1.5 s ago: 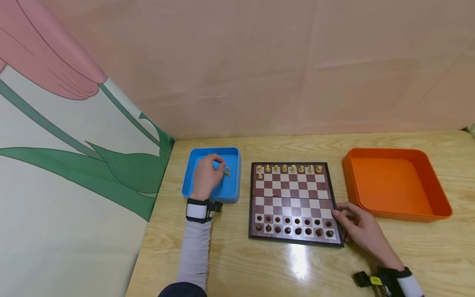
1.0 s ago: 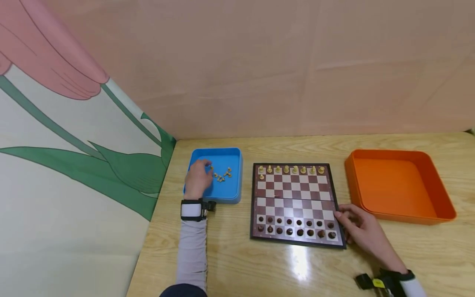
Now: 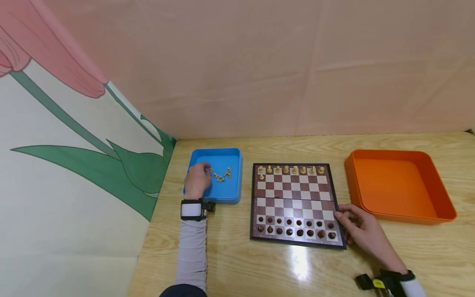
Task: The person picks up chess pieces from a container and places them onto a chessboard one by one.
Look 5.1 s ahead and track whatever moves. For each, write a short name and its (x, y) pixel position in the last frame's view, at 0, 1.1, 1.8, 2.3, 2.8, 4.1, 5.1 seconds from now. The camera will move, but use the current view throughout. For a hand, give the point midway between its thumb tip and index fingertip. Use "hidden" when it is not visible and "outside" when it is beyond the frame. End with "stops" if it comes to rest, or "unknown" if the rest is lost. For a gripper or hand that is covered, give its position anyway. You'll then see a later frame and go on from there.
light gold chess pawn: (208, 170) (210, 174) (209, 173) (213, 167) (225, 165) (265, 170) (270, 175)
left hand: (222, 169) (222, 173) (220, 169) (225, 165) (238, 162) (276, 169) (283, 173)

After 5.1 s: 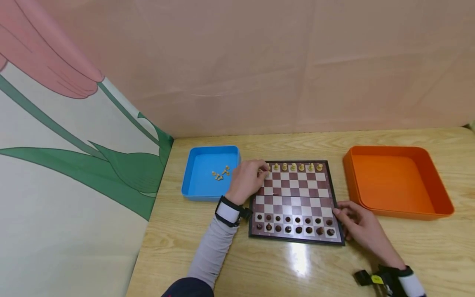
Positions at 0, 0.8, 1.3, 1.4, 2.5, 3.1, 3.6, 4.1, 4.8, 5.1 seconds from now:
left hand: (281, 171) (281, 173) (281, 173) (281, 173) (278, 169) (254, 159) (233, 162) (228, 170) (226, 172) (226, 173)

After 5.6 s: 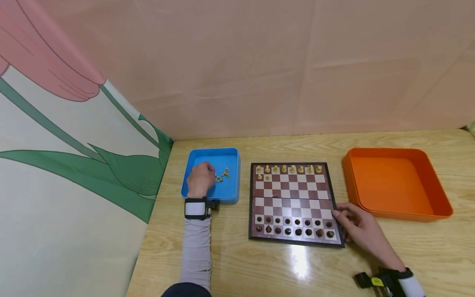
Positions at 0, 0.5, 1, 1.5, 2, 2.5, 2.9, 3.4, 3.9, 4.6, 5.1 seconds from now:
light gold chess pawn: (215, 175) (217, 168) (225, 164) (238, 163) (254, 167) (264, 168) (270, 171) (274, 174) stops
left hand: (225, 173) (229, 168) (238, 163) (251, 162) (266, 164) (276, 166) (283, 169) (287, 171) (288, 173) stops

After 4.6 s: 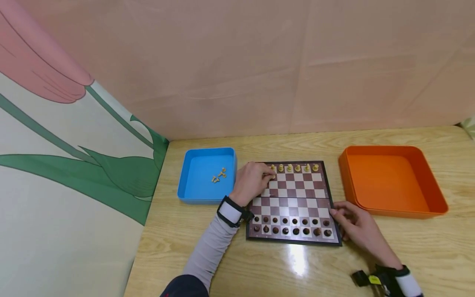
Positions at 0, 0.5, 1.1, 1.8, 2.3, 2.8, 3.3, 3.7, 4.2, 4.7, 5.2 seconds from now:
left hand: (286, 174) (286, 174) (287, 175) (280, 169) (259, 161) (241, 160) (237, 171) (236, 174) (237, 175) (240, 175) (237, 172)

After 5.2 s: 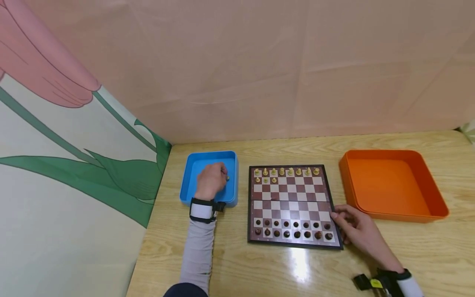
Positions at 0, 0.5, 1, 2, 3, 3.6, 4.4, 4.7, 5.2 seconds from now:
light gold chess pawn: (228, 178) (229, 172) (245, 166) (278, 171) (282, 178) stops
left hand: (238, 175) (240, 169) (258, 163) (290, 170) (296, 178) (296, 178) (295, 178) (292, 175) (273, 165)

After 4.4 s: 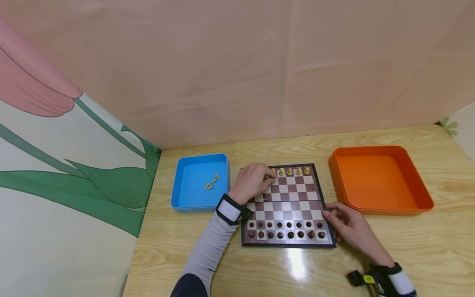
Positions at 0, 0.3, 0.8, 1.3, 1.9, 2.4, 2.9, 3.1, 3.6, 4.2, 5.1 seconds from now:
light gold chess pawn: (207, 186) (207, 186) (207, 186) (207, 186) (207, 186) (207, 186) (208, 186) (208, 187) (210, 184) (211, 179) (234, 169)
left hand: (287, 178) (284, 175) (264, 166) (239, 164) (221, 176) (221, 184) (220, 189) (219, 188) (220, 186) (223, 174) (246, 166)

